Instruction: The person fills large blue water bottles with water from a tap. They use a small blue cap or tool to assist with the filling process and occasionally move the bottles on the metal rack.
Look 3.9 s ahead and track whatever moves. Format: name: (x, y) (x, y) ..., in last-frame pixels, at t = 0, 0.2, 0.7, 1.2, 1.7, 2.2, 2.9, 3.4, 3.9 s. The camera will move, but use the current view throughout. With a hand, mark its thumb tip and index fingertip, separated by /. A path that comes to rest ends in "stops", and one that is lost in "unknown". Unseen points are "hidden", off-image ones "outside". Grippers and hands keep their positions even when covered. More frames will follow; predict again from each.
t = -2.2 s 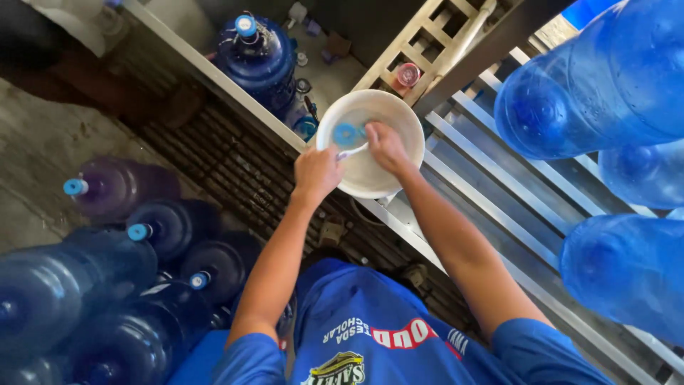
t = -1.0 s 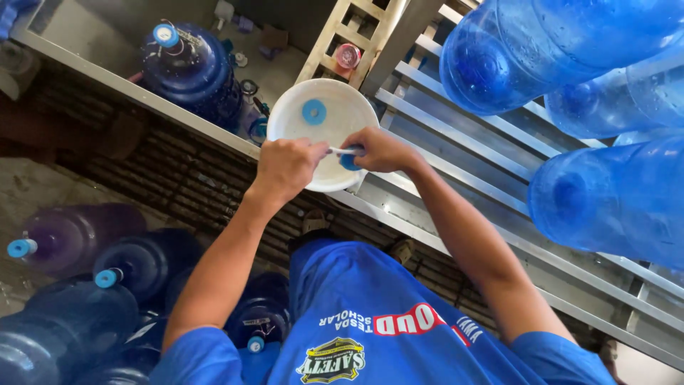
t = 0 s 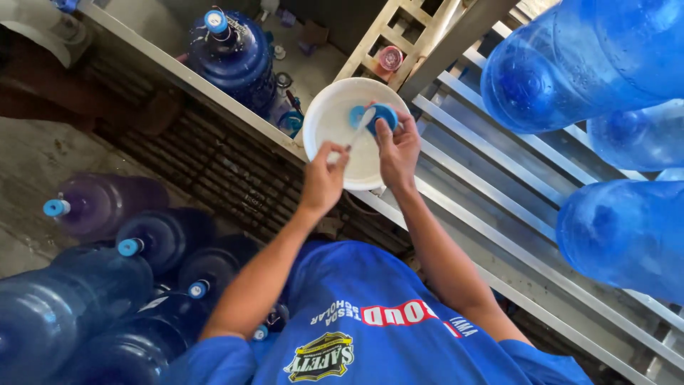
white and purple toothbrush: (356, 133) (360, 147) (353, 147) (370, 143) (343, 157) (357, 142) (376, 159) (350, 129) (368, 133)
blue bottle cap: (382, 120) (369, 157) (367, 138) (369, 139) (371, 141) (373, 142) (381, 137) (379, 139) (378, 129)
light blue round cap insert: (358, 115) (358, 115) (358, 115) (384, 133) (390, 111) hidden hidden hidden hidden
left hand: (348, 155)/(346, 155) (343, 141)/(342, 140) (339, 158)/(341, 150) (361, 166)/(366, 148) (329, 181)/(338, 162) (344, 164)/(349, 148) (364, 181)/(369, 163) (334, 146)/(338, 134) (355, 162)/(360, 139)
right hand: (383, 119)/(387, 106) (369, 151)/(365, 137) (370, 143)/(367, 132) (408, 117)/(378, 112) (381, 124)/(385, 115) (390, 114)/(360, 127) (406, 117)/(376, 127) (376, 119)/(381, 132) (390, 100)/(377, 109)

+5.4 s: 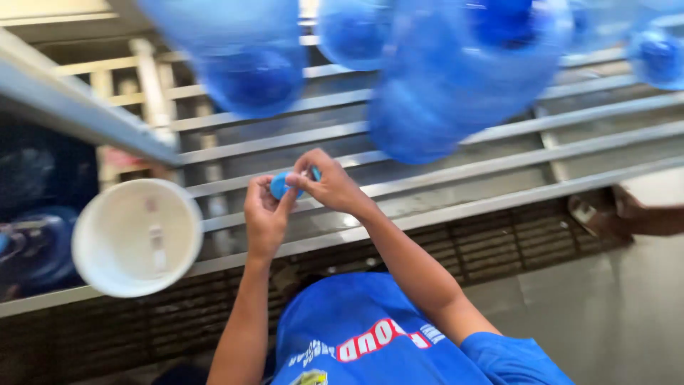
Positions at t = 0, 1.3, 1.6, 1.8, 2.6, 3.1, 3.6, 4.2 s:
blue bottle cap: (282, 186) outside outside outside outside hidden hidden hidden
right hand: (289, 182)/(299, 174) outside outside (648, 128)/(682, 80) (472, 12)/outside (471, 11)/outside (468, 14)/outside (460, 18)/outside

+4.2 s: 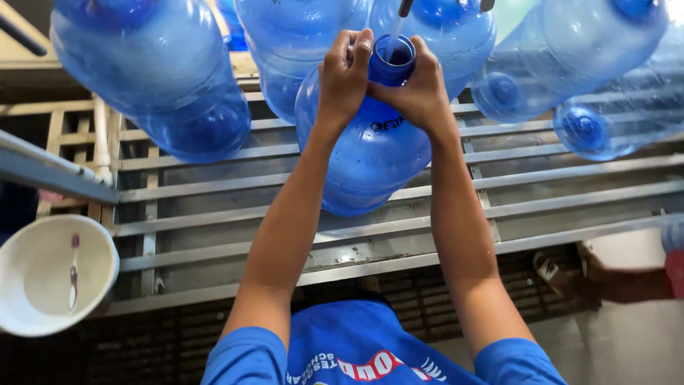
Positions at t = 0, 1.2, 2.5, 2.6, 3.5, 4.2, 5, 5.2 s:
blue bottle cap: hidden (363, 66) (377, 69) (377, 69) (365, 68) (356, 58) (360, 49) (356, 51)
left hand: (366, 34)/(365, 46) (361, 44)/(362, 57) (379, 41)/(378, 53) (378, 41)/(377, 54) (364, 41)/(365, 51) (373, 65)/(356, 34) (371, 52)/(355, 26) (365, 50)/(350, 26)
right hand: (366, 85)/(391, 56) (417, 85)/(397, 60) unknown

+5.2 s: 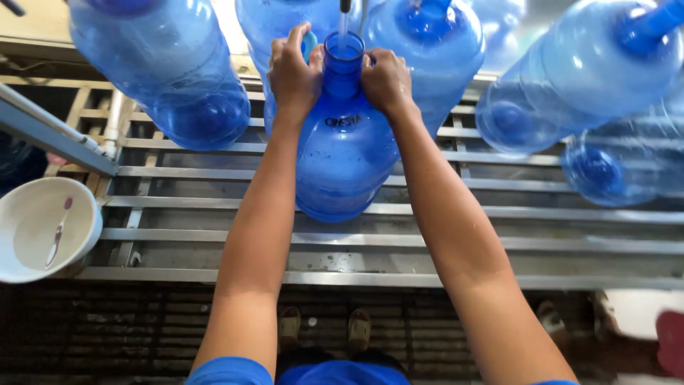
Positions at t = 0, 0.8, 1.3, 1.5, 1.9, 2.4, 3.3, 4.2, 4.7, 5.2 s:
left hand: (318, 47)/(303, 21) (309, 45)/(298, 23) (311, 45)/(298, 24) (311, 43)/(297, 24) (310, 38)/(290, 27) (321, 45)/(302, 24) (329, 58)/(310, 34) (322, 53)/(299, 43) unknown
right hand: (364, 55)/(363, 54) (365, 55)/(365, 60) (365, 56)/(363, 61) (366, 55)/(364, 60) (363, 52)/(360, 51) (376, 49)/(368, 48) (377, 60)/(380, 60) (356, 59)/(356, 64) stops

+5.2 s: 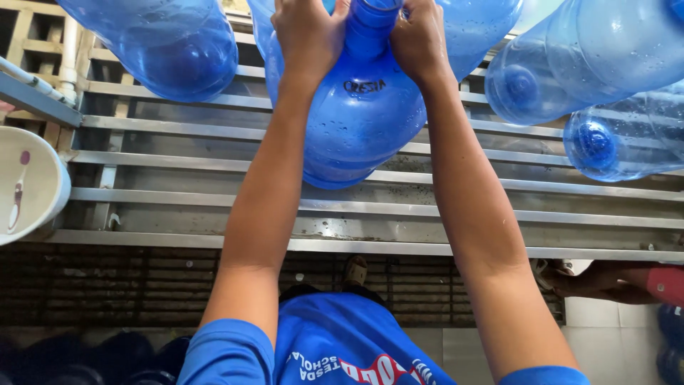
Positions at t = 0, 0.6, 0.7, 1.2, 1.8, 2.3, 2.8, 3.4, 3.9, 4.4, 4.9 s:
right hand: (388, 5)/(386, 4) (389, 0)/(391, 9) outside/(392, 11) outside/(397, 7) outside/(395, 2) outside outside outside outside outside outside

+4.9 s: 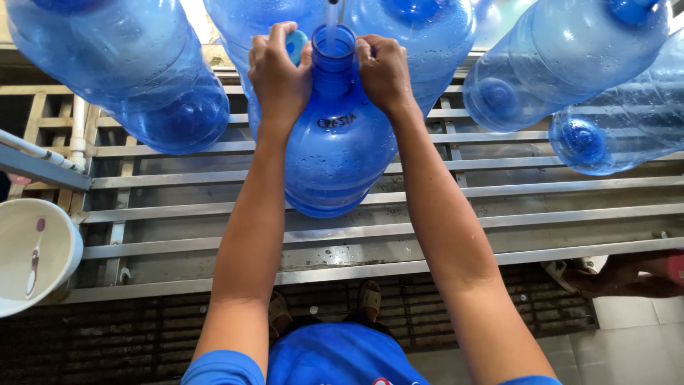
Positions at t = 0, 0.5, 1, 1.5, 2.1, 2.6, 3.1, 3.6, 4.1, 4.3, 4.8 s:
right hand: (362, 38)/(355, 36) (358, 40)/(351, 40) (357, 40)/(350, 38) (356, 39)/(350, 40) (358, 44)/(352, 42) (352, 52)/(351, 44) (350, 51)/(353, 44) (344, 49)/(353, 43) (347, 52)/(353, 40) (344, 49)/(353, 41) (347, 46)/(354, 37)

